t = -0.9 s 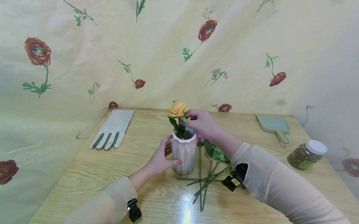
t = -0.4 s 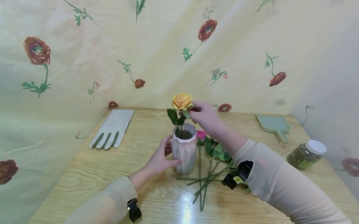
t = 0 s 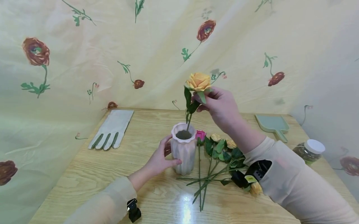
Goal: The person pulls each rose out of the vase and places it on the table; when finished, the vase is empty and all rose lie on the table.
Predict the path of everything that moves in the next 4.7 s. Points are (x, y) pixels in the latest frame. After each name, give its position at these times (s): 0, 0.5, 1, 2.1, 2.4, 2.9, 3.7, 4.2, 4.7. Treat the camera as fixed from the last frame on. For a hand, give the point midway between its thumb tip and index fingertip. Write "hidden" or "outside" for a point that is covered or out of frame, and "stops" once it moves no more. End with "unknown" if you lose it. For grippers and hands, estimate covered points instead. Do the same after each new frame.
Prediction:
yellow rose with leafy stem: (192, 107) (215, 92) (259, 81) (240, 117) (224, 131) (212, 140) (201, 148) (199, 153) (198, 155)
right hand: (199, 93) (229, 75) (276, 69) (251, 103) (231, 119) (218, 130) (203, 139) (204, 145) (203, 145)

